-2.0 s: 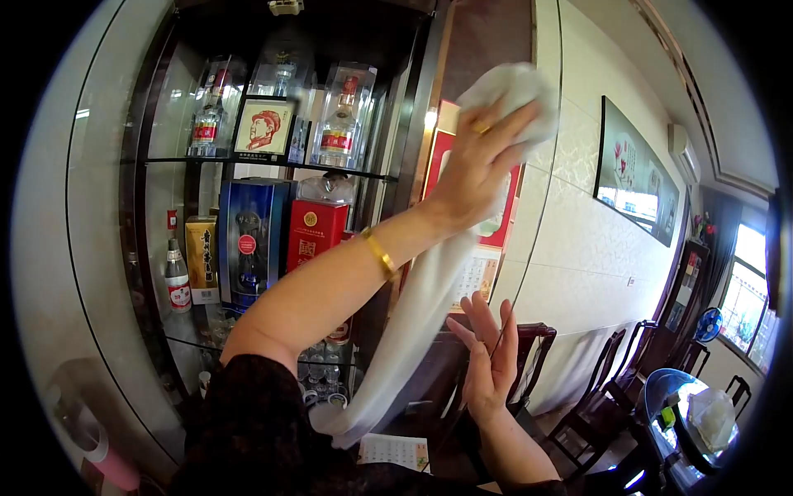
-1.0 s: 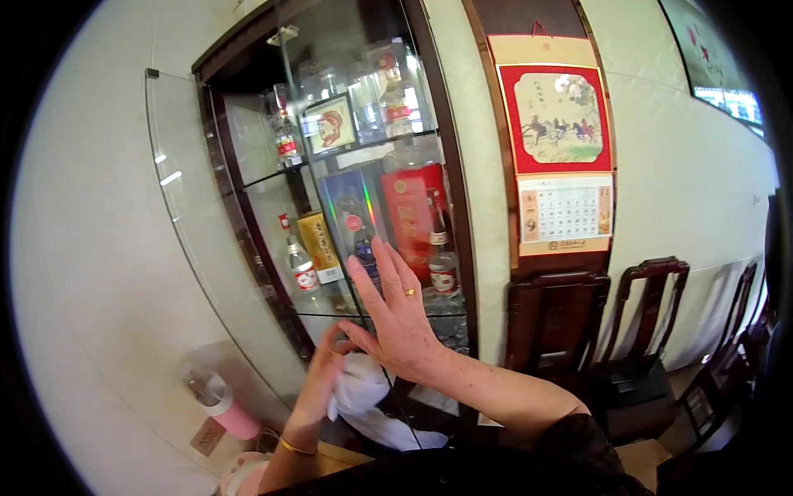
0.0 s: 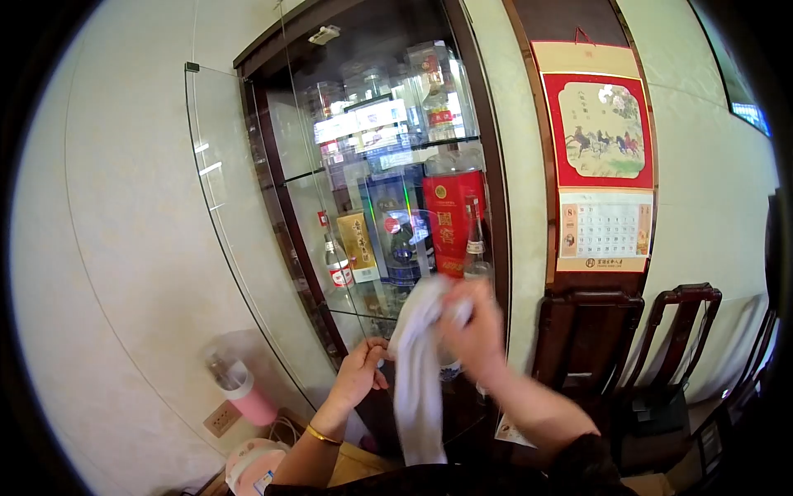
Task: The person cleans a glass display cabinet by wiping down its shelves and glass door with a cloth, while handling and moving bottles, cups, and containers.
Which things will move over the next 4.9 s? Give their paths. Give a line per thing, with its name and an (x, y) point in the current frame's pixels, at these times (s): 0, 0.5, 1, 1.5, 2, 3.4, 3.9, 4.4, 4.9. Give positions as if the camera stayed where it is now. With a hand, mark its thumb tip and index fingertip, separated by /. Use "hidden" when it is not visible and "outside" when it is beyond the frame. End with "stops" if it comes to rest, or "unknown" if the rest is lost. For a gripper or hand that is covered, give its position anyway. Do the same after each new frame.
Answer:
white cloth: (419, 353) (408, 197) (399, 182) (431, 166) (394, 249) (369, 111) (414, 124) (444, 147) (359, 145)
glass cabinet door: (403, 236) (411, 212) (418, 205) (412, 203) (424, 196) (406, 189) (409, 188) (410, 178) (403, 182)
left hand: (378, 351)/(386, 350) (374, 344)/(381, 345) (372, 337)/(380, 338) (369, 331)/(376, 333) (370, 333)/(377, 332) (309, 10)/outside outside (397, 2)/outside (307, 58)/(347, 45)
right hand: (447, 314)/(449, 299) (363, 90)/(340, 68) (345, 116)/(324, 103) (361, 8)/outside (372, 240)/(358, 233) (353, 249)/(329, 197) (354, 253)/(323, 206) (352, 253)/(324, 207) (348, 252)/(324, 201)

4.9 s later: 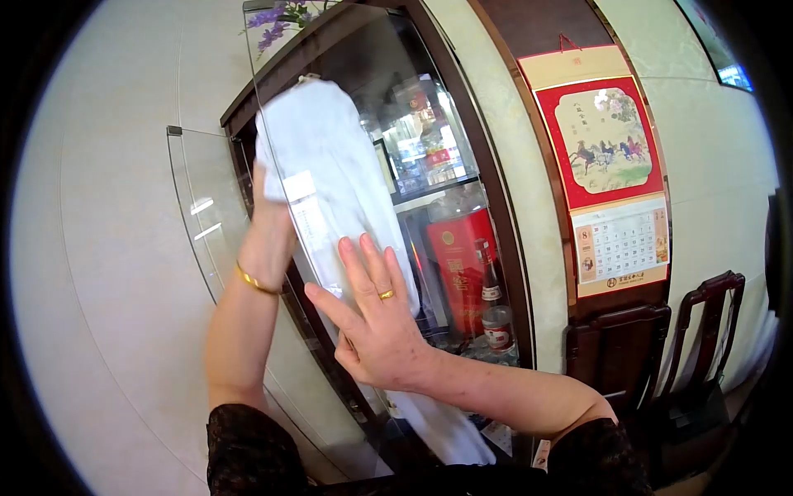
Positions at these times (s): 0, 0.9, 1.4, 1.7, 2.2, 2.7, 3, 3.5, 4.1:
white cloth: (347, 211) (392, 206) (437, 264) (451, 278) (392, 425) (385, 389) (427, 466) (468, 487) (482, 481)
glass cabinet door: (403, 242) (423, 249) (411, 251) (416, 259) (419, 278) (472, 375) stops
left hand: (274, 118)/(318, 96) (338, 63)/(367, 53) (384, 174)/(406, 165) (402, 212)/(421, 203) (394, 396)/(402, 376) (375, 345)/(354, 326) (423, 447)/(413, 435) (459, 468)/(452, 451) outside/(521, 459)
right hand: (348, 331)/(312, 283) (331, 352)/(326, 290) (325, 353)/(320, 289) (337, 357)/(331, 289) (348, 339)/(337, 278) (523, 340)/(492, 290) (543, 370)/(516, 348) outside/(479, 495) (533, 458)/(498, 462)

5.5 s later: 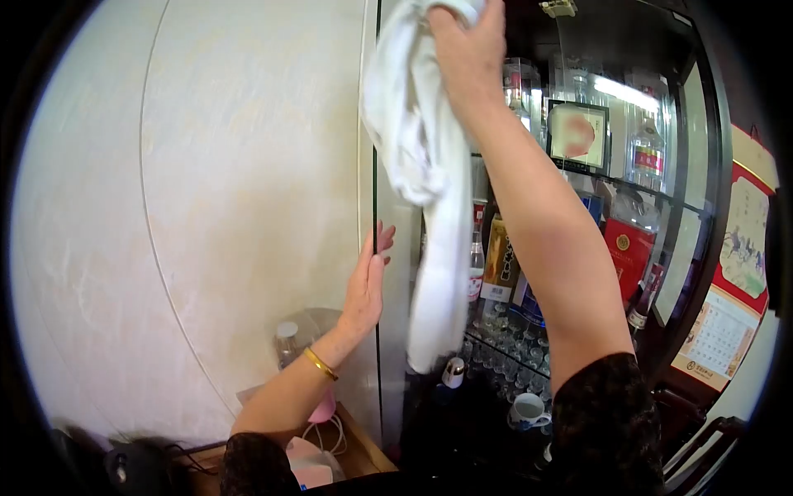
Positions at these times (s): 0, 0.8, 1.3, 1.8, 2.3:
white cloth: (428, 155) (438, 108) (408, 209) (418, 308) (404, 394)
glass cabinet door: (399, 236) (410, 190) (439, 228) (426, 262) (403, 298)
right hand: outside (439, 8)/(428, 11) (409, 151)/(429, 133) (394, 282)/(412, 258) (391, 373)/(413, 361)

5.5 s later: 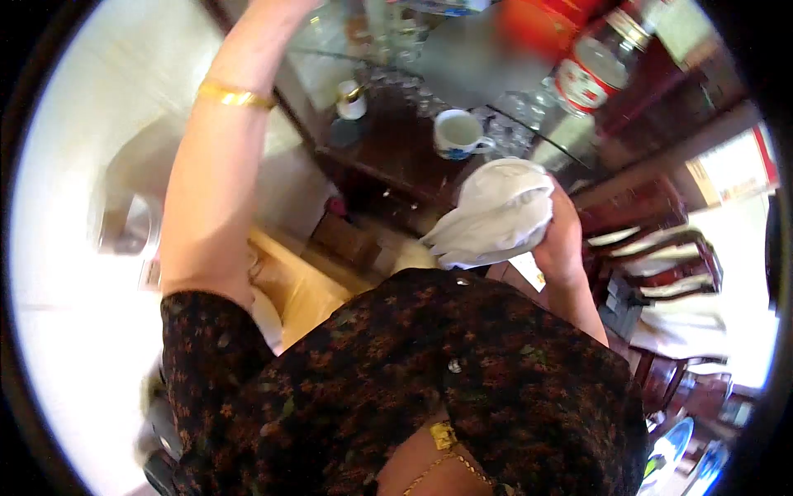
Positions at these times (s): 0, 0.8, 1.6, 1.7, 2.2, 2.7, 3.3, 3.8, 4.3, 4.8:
white cloth: (496, 213) (669, 254) (679, 227) (677, 223) (736, 207) hidden (595, 104) (691, 63) (529, 195) (517, 219)
right hand: (549, 185)/(521, 168) (720, 271)/(719, 243) (648, 231)/(623, 210) (650, 231)/(621, 207) (754, 210)/(749, 181) unknown

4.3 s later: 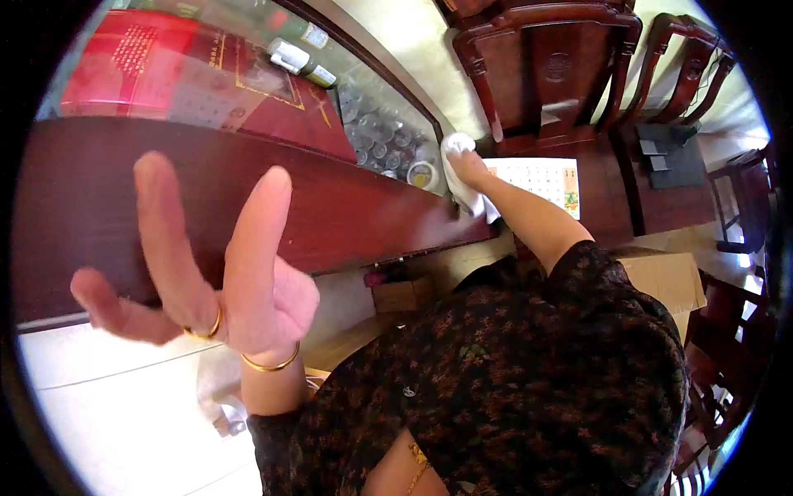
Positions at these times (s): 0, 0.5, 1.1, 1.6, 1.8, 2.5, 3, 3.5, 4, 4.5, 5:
white cloth: (463, 176) (473, 206) (455, 303) (374, 356) (399, 349) (402, 272) (406, 319) (376, 333) (327, 388) (298, 391) (302, 495)
left hand: (241, 244)/(249, 173) (230, 211)/(233, 164) (273, 322)/(262, 317) (379, 328)/(378, 307) (403, 317)/(397, 298) (411, 253)/(398, 252) (413, 294)/(420, 278) (392, 328)/(389, 313) (383, 402)/(371, 395) (388, 422)/(375, 418) (324, 474)/(318, 466)
right hand: (439, 154)/(455, 148) (464, 191)/(460, 174) (469, 276)/(470, 261) (389, 317)/(390, 307) (401, 316)/(401, 300) (520, 285)/(524, 288) (456, 273)/(462, 258) (399, 310)/(409, 304) (351, 375)/(344, 353) (315, 368)/(301, 357) (325, 461)/(315, 465)

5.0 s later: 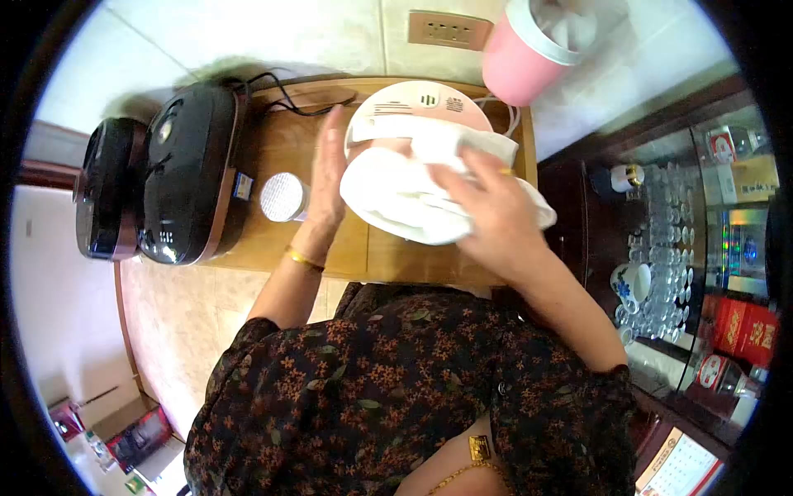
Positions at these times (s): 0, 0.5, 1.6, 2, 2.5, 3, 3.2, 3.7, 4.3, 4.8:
white cloth: (428, 186) (486, 239) (593, 283) stops
glass cabinet door: (706, 316) (706, 316) (706, 316) (738, 349) (741, 350) (752, 360) (752, 358) (752, 366) (712, 391) (643, 452)
clear jar with silver patterned lid: (286, 198) (286, 198) (221, 135) (432, 179) (503, 245) (540, 254) (548, 259) (590, 288) (607, 272) (626, 295)
left hand: (339, 138)/(344, 114) (298, 168)/(275, 146) (221, 148)/(169, 139) (426, 232)/(293, 94) (485, 288)/(444, 152) (509, 287)/(533, 191) (515, 294)/(547, 208) (570, 316)/(592, 217) (599, 297)/(606, 240) (619, 316)/(628, 275)
right hand: (452, 210)/(441, 177) (521, 247)/(525, 210) (740, 253)/(753, 249) (746, 215)/(762, 209) (748, 218)/(764, 211) unknown

